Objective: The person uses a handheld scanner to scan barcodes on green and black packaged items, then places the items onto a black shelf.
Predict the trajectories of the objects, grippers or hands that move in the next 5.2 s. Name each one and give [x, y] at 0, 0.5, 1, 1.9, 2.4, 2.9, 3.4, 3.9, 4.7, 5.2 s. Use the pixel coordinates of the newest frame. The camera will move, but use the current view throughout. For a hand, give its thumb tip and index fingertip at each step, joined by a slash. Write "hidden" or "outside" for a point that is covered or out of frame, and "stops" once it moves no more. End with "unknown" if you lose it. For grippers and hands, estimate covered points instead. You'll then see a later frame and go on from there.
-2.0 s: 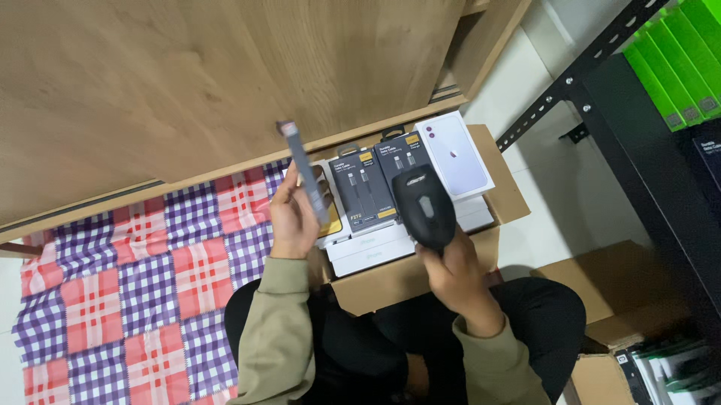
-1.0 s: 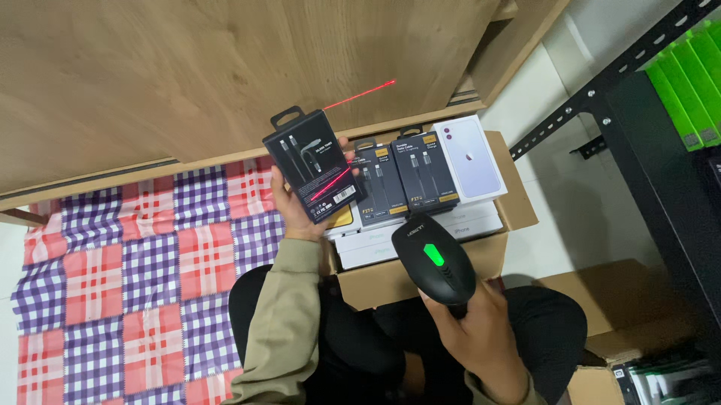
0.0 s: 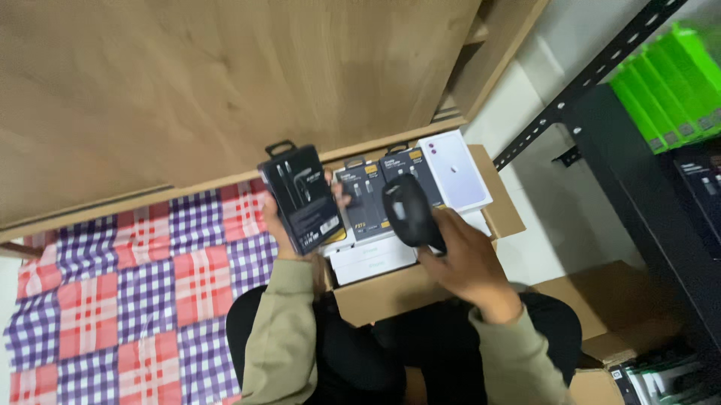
black handheld barcode scanner: [412, 214] [377, 194] [377, 197] [371, 186] [371, 186] [371, 186] [371, 186] [371, 186] [371, 186] [372, 196]
black cable box: [302, 200] [308, 207] [311, 207] [418, 213] [624, 248] outside outside outside outside outside
left hand: [265, 194]/[315, 162] [286, 190]/[314, 156] [291, 192]/[315, 155] [406, 218]/[381, 202] [568, 265]/[547, 197] [692, 195]/[687, 150] [677, 182]/[668, 146] [673, 185]/[670, 146] [371, 201]/[371, 188] [345, 202]/[340, 182]
right hand: [419, 251]/[427, 222] [396, 207]/[379, 181] [395, 207]/[381, 184] [405, 268]/[456, 216] [604, 305]/[686, 269] outside outside [713, 235]/outside [453, 223]/[443, 212] [395, 210]/[377, 184]

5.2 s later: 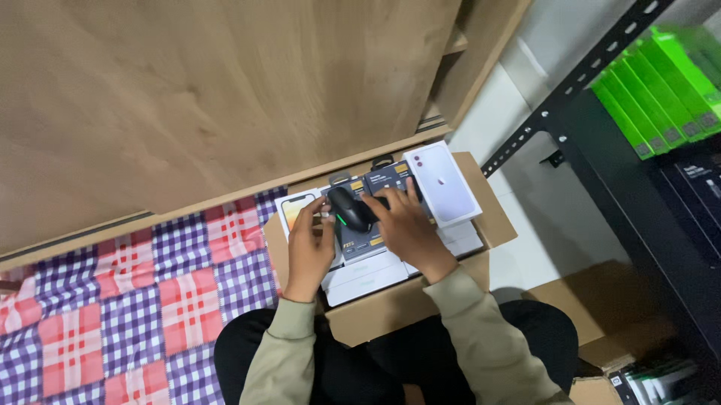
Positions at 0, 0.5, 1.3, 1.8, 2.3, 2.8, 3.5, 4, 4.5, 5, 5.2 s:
black handheld barcode scanner: [358, 209] [415, 195] [432, 264] [444, 277] [444, 291] [445, 284] [364, 206] stops
black cable box: [355, 228] [355, 228] [354, 195] [343, 186] [327, 180] [330, 183] [321, 207] [317, 222] [399, 235] [610, 254] outside
left hand: [330, 219]/[324, 199] [412, 254]/[404, 215] [332, 215]/[326, 197] [334, 216]/[329, 194] [329, 214]/[322, 191] [331, 217]/[328, 198] [311, 222]/[303, 190] [298, 253]/[337, 223] [381, 267]/[401, 232] [578, 285]/[548, 200] [697, 255]/[681, 181]
right hand: [383, 223]/[362, 198] [422, 225]/[420, 196] [422, 293]/[446, 256] [431, 309]/[427, 300] [433, 325]/[446, 300] [432, 317]/[444, 280] [377, 226]/[371, 200] [392, 232]/[379, 188] [404, 303]/[429, 257] [604, 332]/[653, 286] [720, 310]/outside

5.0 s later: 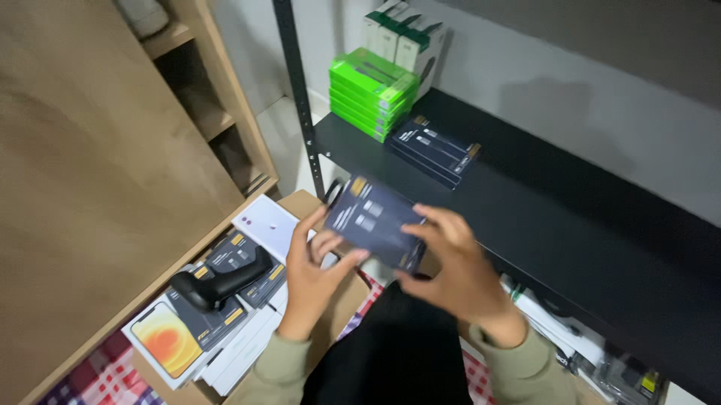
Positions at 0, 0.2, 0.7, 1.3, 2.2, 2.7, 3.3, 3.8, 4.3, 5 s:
black handheld barcode scanner: [221, 283] [221, 283] [221, 283] [221, 283] [221, 283] [221, 283] [220, 288] [235, 279] [259, 291] [250, 322]
black cable box: [376, 223] [429, 168] [442, 142] [439, 144] [427, 141] stops
black cable box: [207, 312] [207, 312] [207, 312] [207, 312] [207, 312] [207, 312] [207, 312] [198, 302] [154, 313] [123, 324]
left hand: [369, 257]/[321, 208] [415, 196]/[376, 155] [414, 145]/[410, 128] [409, 145]/[404, 128] [298, 223]/[288, 206] [178, 319]/[168, 311] [212, 321]/[192, 308] [248, 309]/[198, 308] [181, 340]/[151, 306] [115, 358]/[133, 325]
right hand: [401, 280]/[401, 230] [447, 222]/[457, 173] [452, 174]/[465, 139] [444, 174]/[457, 136] [409, 189]/[415, 170] [263, 300]/[247, 284] [247, 293]/[223, 275] [259, 300]/[245, 268] [264, 312]/[264, 295] [253, 354]/[252, 328]

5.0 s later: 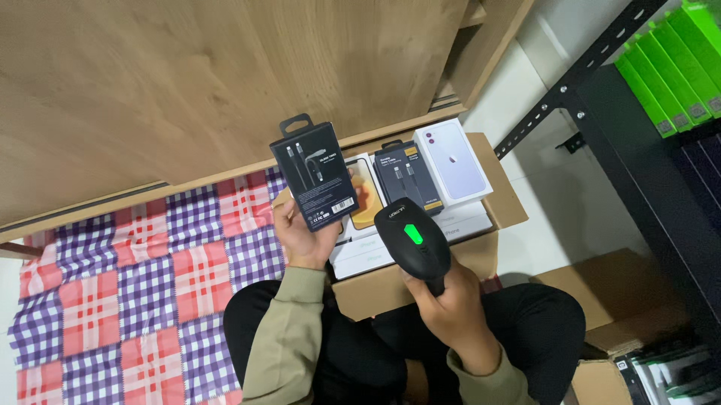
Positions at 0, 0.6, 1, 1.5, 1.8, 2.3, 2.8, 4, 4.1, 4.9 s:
black handheld barcode scanner: [413, 241] [419, 249] [419, 266] [422, 271] [422, 271] [393, 204] [366, 198] [366, 187] stops
black cable box: [315, 175] [310, 179] [308, 179] [308, 177] [307, 178] [298, 179] [292, 191] [391, 203] [411, 210] outside
left hand: [291, 197]/[313, 179] [282, 195]/[309, 165] [279, 196]/[310, 164] [279, 196]/[311, 162] [278, 195]/[311, 163] [270, 192]/[303, 159] [258, 211]/[302, 162] [354, 207]/[328, 175] [371, 215]/[352, 181] [715, 231]/[719, 160]
right hand: [406, 272]/[411, 247] [411, 282]/[419, 247] [415, 297]/[416, 273] [418, 304]/[422, 292] [418, 305]/[417, 285] [401, 236]/[405, 204] [383, 209]/[368, 182] [390, 259]/[432, 198] [413, 266]/[453, 206] outside

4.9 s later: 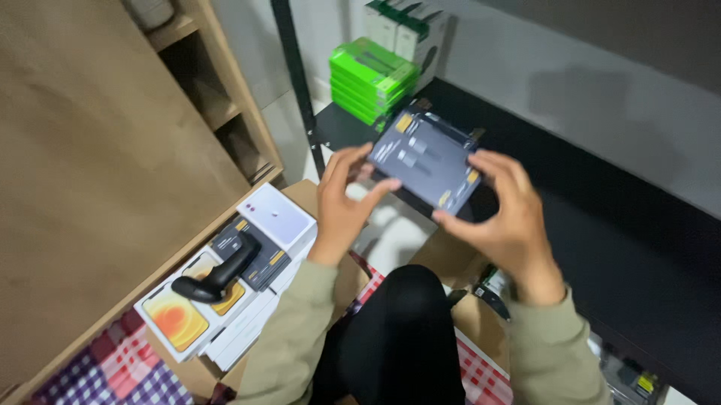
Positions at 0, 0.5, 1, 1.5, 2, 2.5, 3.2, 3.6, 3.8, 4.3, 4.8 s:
black handheld barcode scanner: [219, 276] [219, 276] [219, 276] [219, 276] [219, 276] [219, 276] [219, 276] [219, 276] [219, 286] [226, 265] [296, 256]
black cable box: [426, 161] [443, 125] [442, 126] [443, 126] [442, 127] [440, 126] [434, 122] stops
left hand: [401, 185]/[371, 146] [407, 128]/[405, 111] [405, 128]/[406, 110] [406, 127]/[405, 112] [402, 130]/[403, 108] [397, 141]/[396, 107] [361, 174]/[354, 146] [199, 287]/[199, 281] [155, 300]/[153, 292] [182, 296]/[190, 279] [286, 280]/[278, 264]
right hand: [442, 219]/[471, 160] [459, 156]/[480, 117] [453, 161]/[474, 119] [455, 161]/[475, 117] [453, 167]/[474, 117] [448, 173]/[482, 102] [416, 182]/[446, 129] [265, 283]/[250, 271] [248, 280]/[211, 264] [248, 285]/[228, 257] [305, 283]/[302, 256]

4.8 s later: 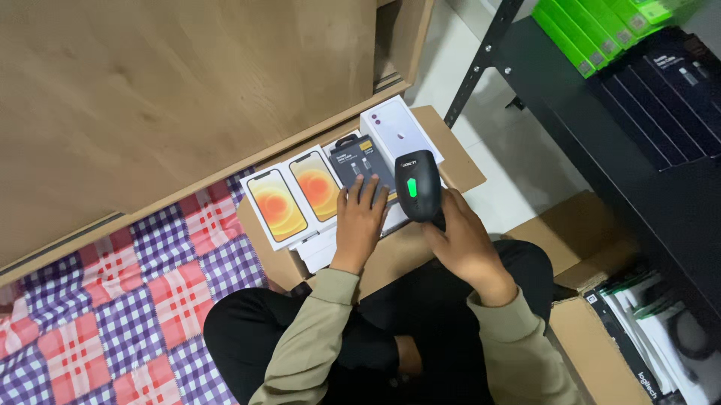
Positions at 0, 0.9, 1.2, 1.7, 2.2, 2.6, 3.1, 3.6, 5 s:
black handheld barcode scanner: [419, 189] [423, 230] [414, 239] [422, 255] [412, 240] [383, 192] [370, 192] [368, 193] [332, 156]
black cable box: [360, 169] [302, 170] [292, 165] [288, 166] [285, 153] [277, 119] [269, 124] [271, 125] [261, 163]
left hand: [388, 208]/[387, 189] [322, 196]/[305, 183] [294, 186]/[288, 166] [282, 189]/[284, 175] [279, 176]/[277, 161] [270, 144]/[272, 130] [262, 146]/[261, 130] [265, 149]/[265, 132] [233, 172]/[273, 127]
right hand: [426, 223]/[427, 192] [412, 258]/[415, 246] [410, 265]/[426, 272] [417, 287]/[420, 253] [403, 263]/[414, 255] [382, 211]/[386, 204] [367, 209]/[370, 200] [365, 210]/[366, 200] [339, 187]/[346, 145]

